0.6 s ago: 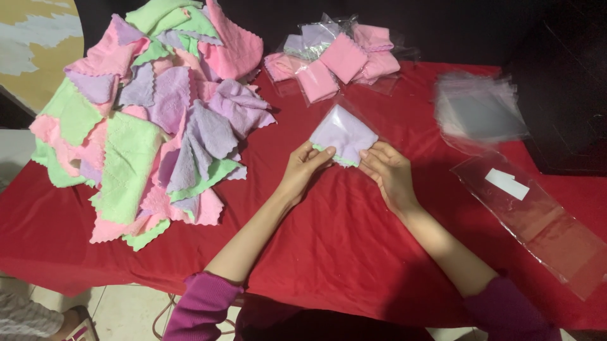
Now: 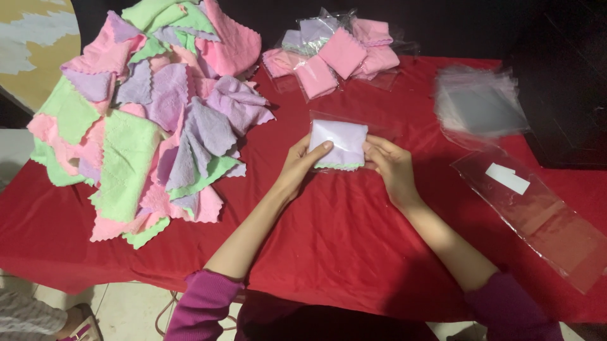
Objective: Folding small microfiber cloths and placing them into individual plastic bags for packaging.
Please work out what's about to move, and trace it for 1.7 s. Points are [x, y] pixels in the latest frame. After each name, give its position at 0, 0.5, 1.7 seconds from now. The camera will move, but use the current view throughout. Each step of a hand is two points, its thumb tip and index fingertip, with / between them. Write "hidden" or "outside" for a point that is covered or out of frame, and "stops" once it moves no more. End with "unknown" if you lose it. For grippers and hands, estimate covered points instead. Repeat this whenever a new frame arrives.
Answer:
right hand: [361, 147]/[360, 136] [387, 135]/[366, 133] [367, 146]/[367, 139]

